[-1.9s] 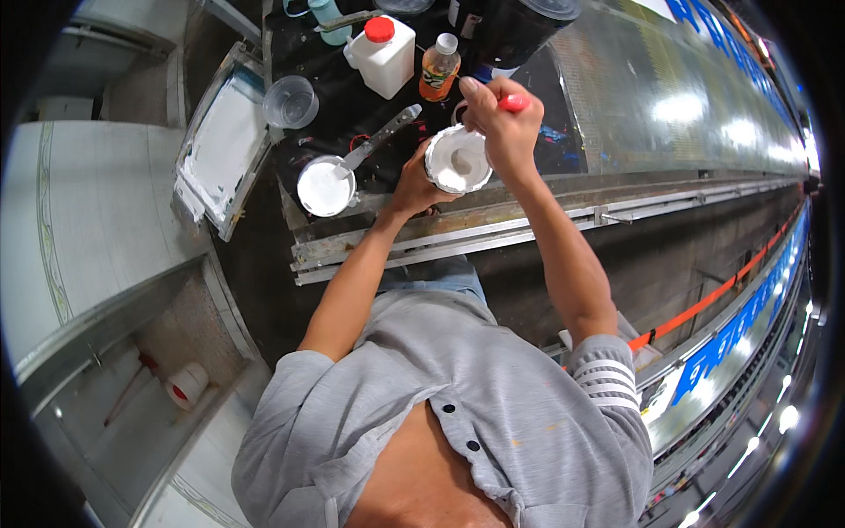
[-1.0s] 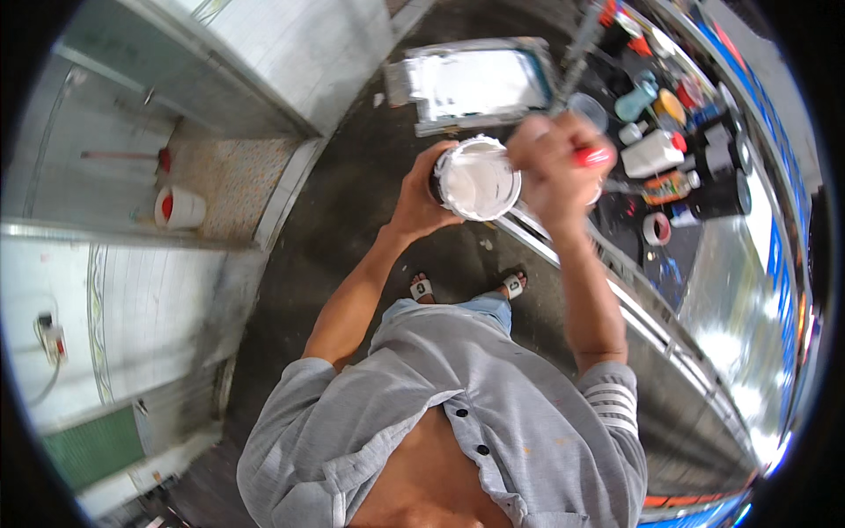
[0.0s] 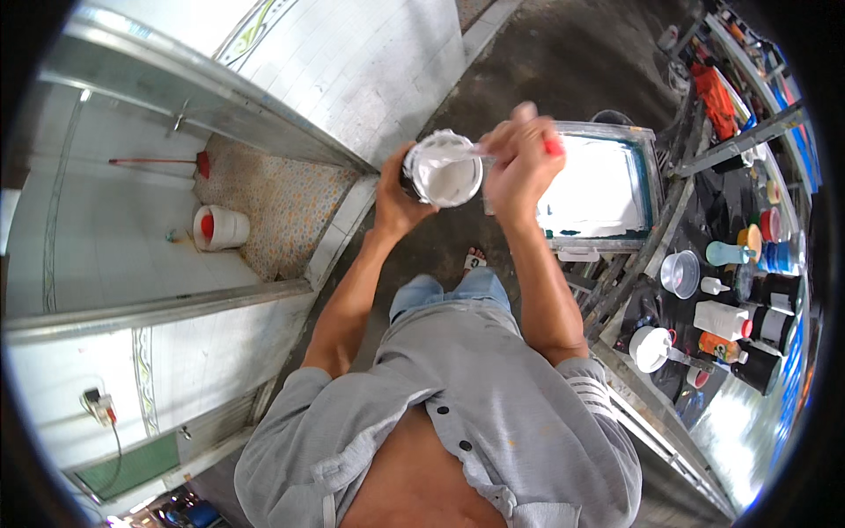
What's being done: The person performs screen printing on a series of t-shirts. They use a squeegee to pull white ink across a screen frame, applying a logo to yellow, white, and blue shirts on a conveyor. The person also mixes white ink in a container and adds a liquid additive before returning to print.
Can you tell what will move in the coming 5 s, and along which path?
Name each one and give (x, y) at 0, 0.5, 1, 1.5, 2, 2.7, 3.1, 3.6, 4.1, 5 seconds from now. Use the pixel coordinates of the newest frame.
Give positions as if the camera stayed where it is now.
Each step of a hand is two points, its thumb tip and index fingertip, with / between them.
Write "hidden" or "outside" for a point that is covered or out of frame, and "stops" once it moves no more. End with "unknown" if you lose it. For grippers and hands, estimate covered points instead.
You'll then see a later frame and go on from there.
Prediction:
black tub of white ink: (442, 170) (488, 82) (518, 50) (545, 30) outside (537, 34) (536, 60) (601, 239) (675, 414) (647, 455)
red-handled spatula: (486, 152) (558, 55) (539, 57) (563, 62) (534, 43) (541, 181) (544, 236) (625, 322) (686, 433) (664, 471)
left hand: (440, 198)/(412, 147) (474, 125)/(481, 78) (513, 74)/(534, 31) (538, 39)/outside outside (529, 50)/(535, 2) (521, 83)/(535, 39) (563, 219)/(605, 203) (634, 414)/(666, 390) (611, 443)/(651, 426)
right hand: (514, 123)/(515, 156) (567, 46)/(575, 74) (554, 110)/(571, 105) (573, 128)/(583, 112) (539, 138)/(521, 120) (548, 236)/(552, 225) (520, 291)/(534, 282) (592, 361)/(594, 349) outside (656, 473)/(659, 473)

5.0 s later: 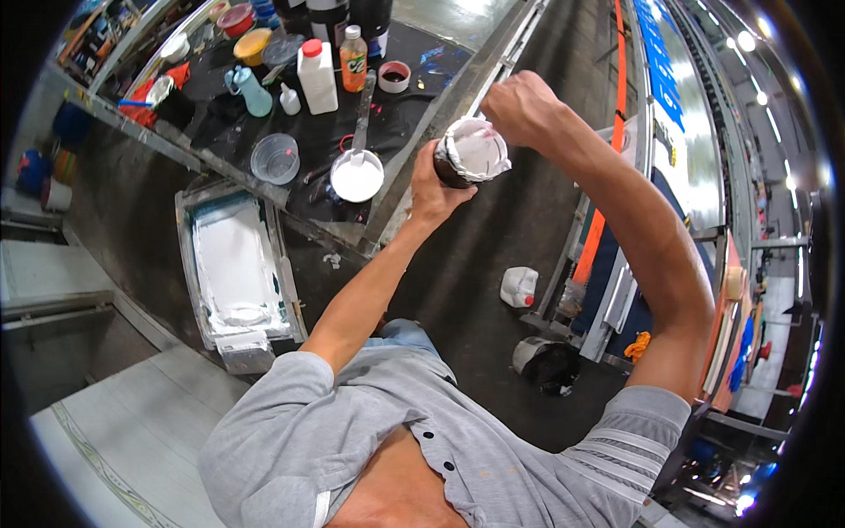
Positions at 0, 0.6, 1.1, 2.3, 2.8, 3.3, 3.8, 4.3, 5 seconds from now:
black tub of white ink: (470, 153) (454, 144) (450, 143) (492, 134) (487, 178) (388, 89) (396, 97) stops
red-handled spatula: (486, 124) (547, 170) (548, 276) (569, 272) (518, 179) (400, 58) (409, 61) stops
metal squeegee: (246, 354) (246, 354) (246, 354) (246, 354) (246, 354) (246, 354) (246, 354) (246, 354) (267, 356)
left hand: (476, 186)/(446, 139) (472, 180)/(437, 136) (463, 180)/(439, 139) (458, 159)/(465, 98) (473, 199)/(460, 148) (413, 110)/(362, 100) (417, 171)/(418, 200) (274, 233)/(286, 263) (251, 361)/(262, 351)
right hand: (499, 120)/(500, 113) (598, 205)/(605, 213) (575, 297)/(561, 306) (569, 296)/(560, 290) (541, 169)/(551, 167) (645, 225)/(607, 163) (570, 237)/(549, 262) (390, 231)/(395, 262) (301, 271)/(302, 273)

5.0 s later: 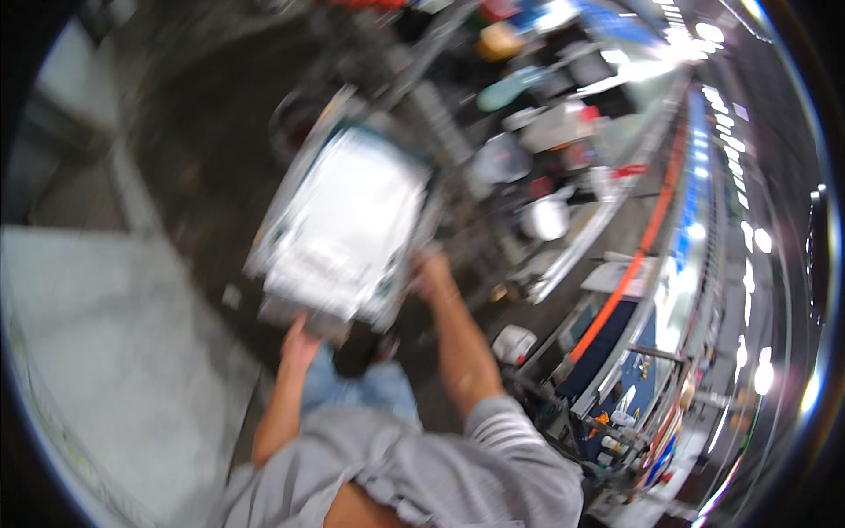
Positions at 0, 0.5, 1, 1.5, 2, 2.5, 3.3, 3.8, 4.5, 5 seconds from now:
screen printing frame: (350, 211) (342, 344) (481, 480) (510, 527) outside outside outside outside (642, 482) (663, 451)
metal squeegee: (306, 314) (145, 328) (517, 406) (537, 475) (562, 498) (563, 504) (576, 513) (588, 510) (627, 472) (647, 442)
left hand: (298, 313)/(308, 307) (133, 346)/(149, 318) (514, 410)/(514, 396) (551, 477)/(543, 479) (576, 500)/(568, 500) (576, 507)/(569, 508) (586, 514)/(582, 515) (596, 509)/(594, 510) (631, 475)/(630, 468) (650, 443)/(648, 438)
right hand: (416, 254)/(416, 256) (358, 359)/(354, 353) (454, 476)/(453, 472) outside outside outside outside outside (629, 487)/(630, 484) (652, 455)/(654, 452)

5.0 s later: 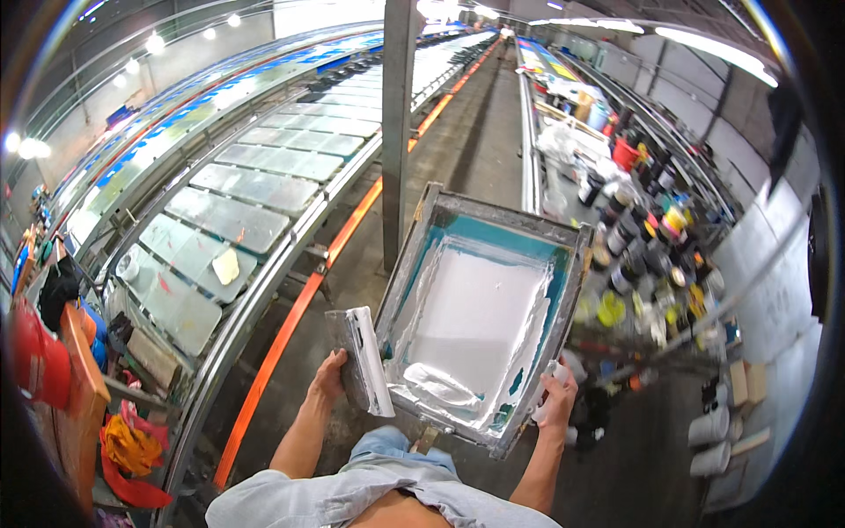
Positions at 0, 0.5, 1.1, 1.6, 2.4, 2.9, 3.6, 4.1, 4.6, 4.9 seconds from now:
screen printing frame: (475, 317) (510, 201) (502, 131) (505, 107) (488, 87) (511, 86) (518, 80) (536, 81) stops
metal squeegee: (360, 360) (426, 218) (450, 131) (468, 101) (465, 79) (485, 74) (496, 69) (515, 70) (528, 73) (532, 75)
left hand: (340, 352)/(360, 342) (416, 204)/(422, 212) (443, 123)/(446, 128) (461, 97)/(463, 104) (463, 73)/(463, 79) (483, 69)/(485, 74) (494, 65)/(496, 69) (514, 68)/(515, 71) (528, 71)/(529, 75) (533, 73)/(533, 77)
right hand: (545, 378)/(554, 354) (550, 222)/(561, 215) (532, 136)/(535, 136) (528, 110)/(531, 112) (512, 87)/(513, 85) (523, 88)/(526, 87) (527, 80)/(530, 79) (540, 82)/(541, 82) stops

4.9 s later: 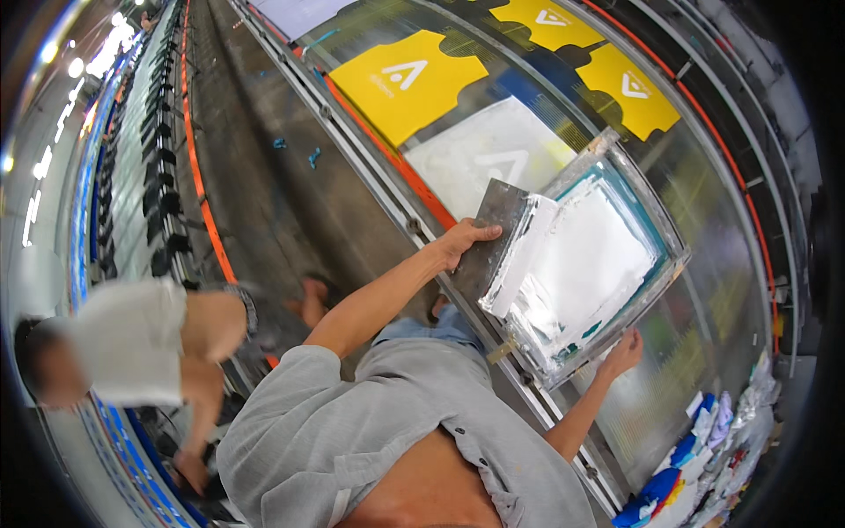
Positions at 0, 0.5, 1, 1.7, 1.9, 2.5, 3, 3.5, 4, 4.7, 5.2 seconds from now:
screen printing frame: (585, 261) (572, 246) (568, 253) stops
metal squeegee: (504, 247) (475, 216) (541, 245) (527, 272) (533, 272) (525, 284) (622, 205) (512, 288) (520, 286) (569, 255) (604, 214)
left hand: (496, 223)/(500, 230) (471, 200)/(477, 203) (512, 249)/(525, 237) (519, 262)/(521, 260) (523, 268)/(532, 267) (520, 279)/(523, 275) (614, 204)/(622, 204) (511, 293)/(527, 288) (511, 277)/(518, 278) (563, 245)/(567, 244) (592, 197)/(594, 200)
right hand: (631, 325)/(634, 323) (610, 315)/(608, 315) (605, 314)/(602, 316) (603, 303)/(601, 308) (601, 307)/(600, 312) (602, 306)/(600, 310) (603, 312)/(602, 315) (603, 308)/(603, 311) (605, 311)/(602, 314) (587, 279)/(587, 272) (624, 247)/(622, 239)

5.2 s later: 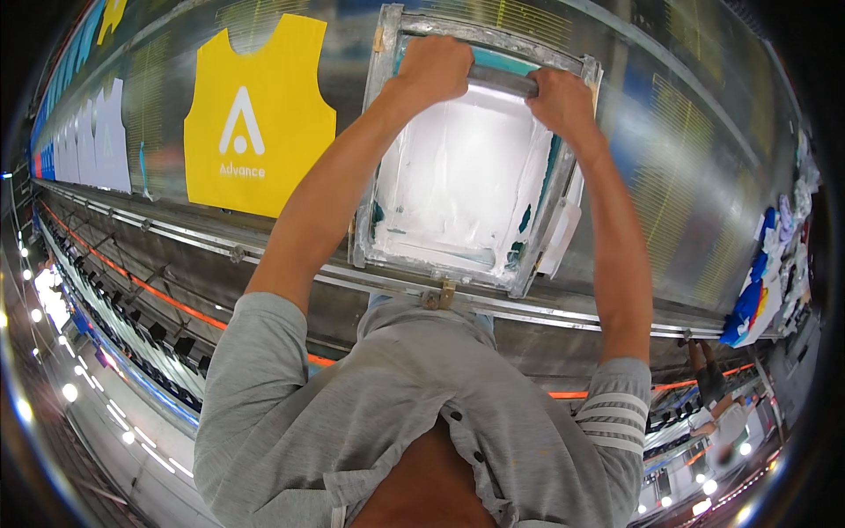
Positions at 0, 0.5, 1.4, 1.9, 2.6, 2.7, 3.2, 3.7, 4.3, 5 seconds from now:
screen printing frame: (470, 156) (470, 156) (470, 156) (470, 156) (470, 156) (470, 156) (470, 164) (459, 158) (266, 130) (258, 134)
metal squeegee: (482, 78) (453, 228) (489, 75) (456, 227) (463, 221) (458, 213) (487, 83) (439, 249) (268, 204) (267, 194)
left hand: (448, 75)/(456, 71) (417, 221)/(428, 213) (453, 72)/(461, 63) (424, 222)/(430, 218) (442, 225)/(446, 213) (434, 219)/(437, 205) (471, 74)/(485, 62) (429, 256)/(443, 238) (258, 204)/(265, 193) (254, 197)/(259, 190)
right hand: (541, 97)/(532, 85) (495, 236)/(490, 232) (543, 95)/(536, 83) (498, 235)/(492, 230) (564, 190)/(589, 181) (559, 180)/(579, 171) (565, 193)/(571, 192) (576, 177)/(581, 178) (372, 137)/(376, 134) (362, 128)/(370, 119)

